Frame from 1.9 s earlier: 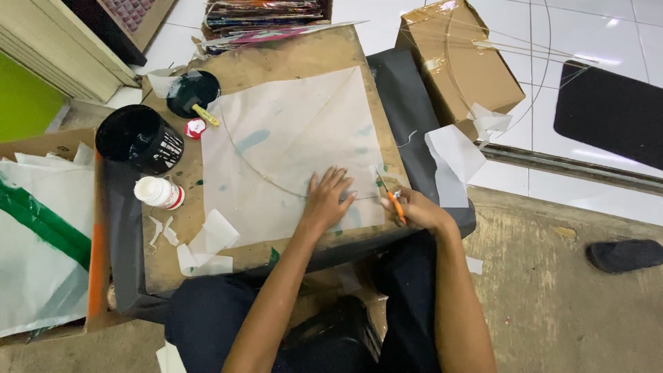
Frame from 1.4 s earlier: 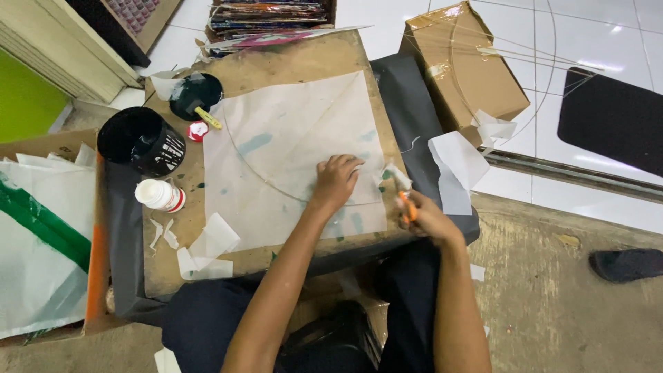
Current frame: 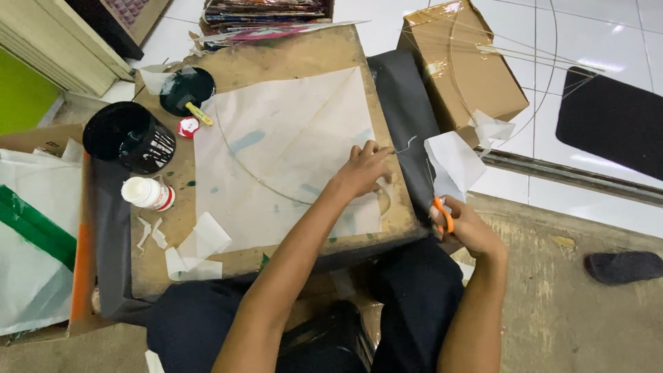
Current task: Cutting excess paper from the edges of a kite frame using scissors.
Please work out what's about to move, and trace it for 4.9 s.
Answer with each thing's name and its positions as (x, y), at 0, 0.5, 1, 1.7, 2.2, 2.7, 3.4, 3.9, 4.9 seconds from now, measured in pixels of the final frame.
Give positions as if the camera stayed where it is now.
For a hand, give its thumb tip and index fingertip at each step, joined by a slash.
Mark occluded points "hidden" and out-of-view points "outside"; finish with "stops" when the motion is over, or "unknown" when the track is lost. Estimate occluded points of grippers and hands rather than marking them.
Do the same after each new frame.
orange-handled scissors: (439, 205) (402, 209) (398, 199) (392, 190) (391, 192) (388, 192) (387, 190) (394, 193) (383, 191)
white paper kite with bamboo frame: (288, 157) (294, 158) (296, 155) (301, 153) (303, 154) (301, 155) (297, 155) stops
left hand: (376, 188)/(385, 183) (384, 165)/(383, 164) (390, 151)/(385, 156) (394, 163)/(394, 162) (391, 176)/(389, 173) (386, 180)/(383, 176) (391, 140)/(393, 130) (344, 186)/(340, 170) (329, 188)/(328, 174)
right hand: (425, 210)/(429, 212) (407, 228)/(414, 223) (402, 218)/(410, 201) (389, 200)/(399, 192) (386, 201)/(400, 190) (381, 201)/(398, 190) (381, 201)/(390, 198) (380, 192)/(392, 200) (367, 193)/(388, 211)

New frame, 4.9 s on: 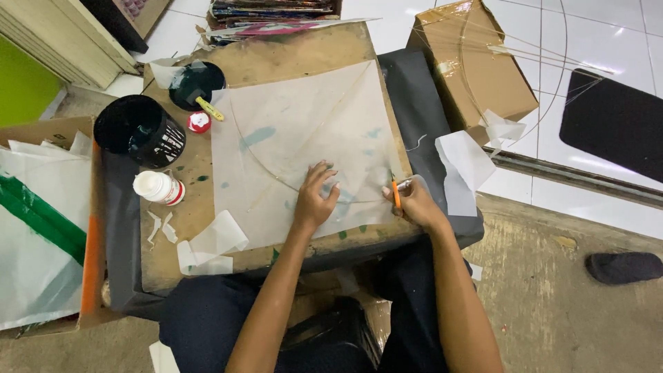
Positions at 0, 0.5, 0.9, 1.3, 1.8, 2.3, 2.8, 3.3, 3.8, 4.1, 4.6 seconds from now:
right hand: (378, 190)/(400, 208) (383, 187)/(400, 202) (383, 187)/(399, 198) (382, 188)/(398, 197) (381, 192)/(399, 206) (385, 193)/(400, 193) (385, 191)/(400, 198) (389, 191)/(400, 196) (391, 190)/(404, 198) (388, 191)/(402, 198) (385, 190)/(399, 196)

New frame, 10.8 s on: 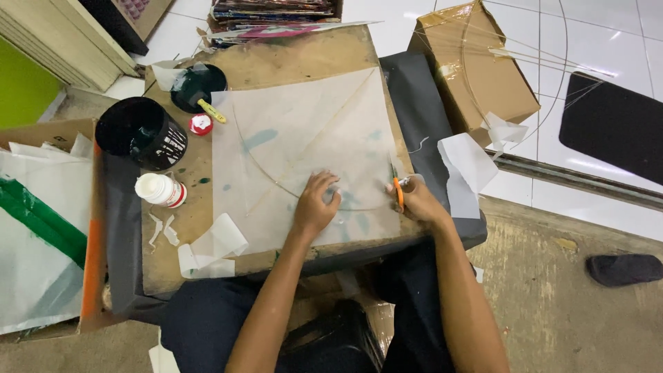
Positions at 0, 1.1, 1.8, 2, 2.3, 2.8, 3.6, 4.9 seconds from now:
orange-handled scissors: (397, 188) (403, 199) (407, 204) (406, 205) (406, 206) (399, 200) (394, 199) (393, 199)
left hand: (339, 193)/(338, 179) (346, 198)/(341, 180) (354, 211)/(343, 185) (355, 212)/(342, 186) (356, 215)/(344, 187) (356, 214)/(343, 187) (356, 206)/(342, 182) (356, 206)/(339, 181)
right hand: (385, 188)/(396, 192) (390, 200)/(404, 205) (396, 206)/(409, 211) (397, 209)/(409, 212) (393, 209)/(406, 212) (386, 202)/(399, 206) (382, 200)/(395, 205) (379, 202)/(393, 212)

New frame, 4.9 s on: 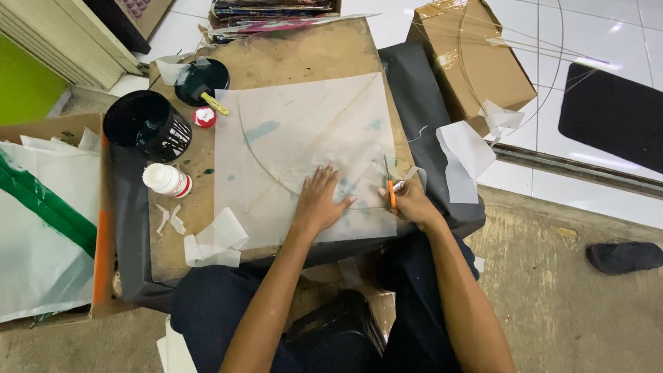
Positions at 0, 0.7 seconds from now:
left hand: (354, 196)/(337, 172) (362, 188)/(352, 168)

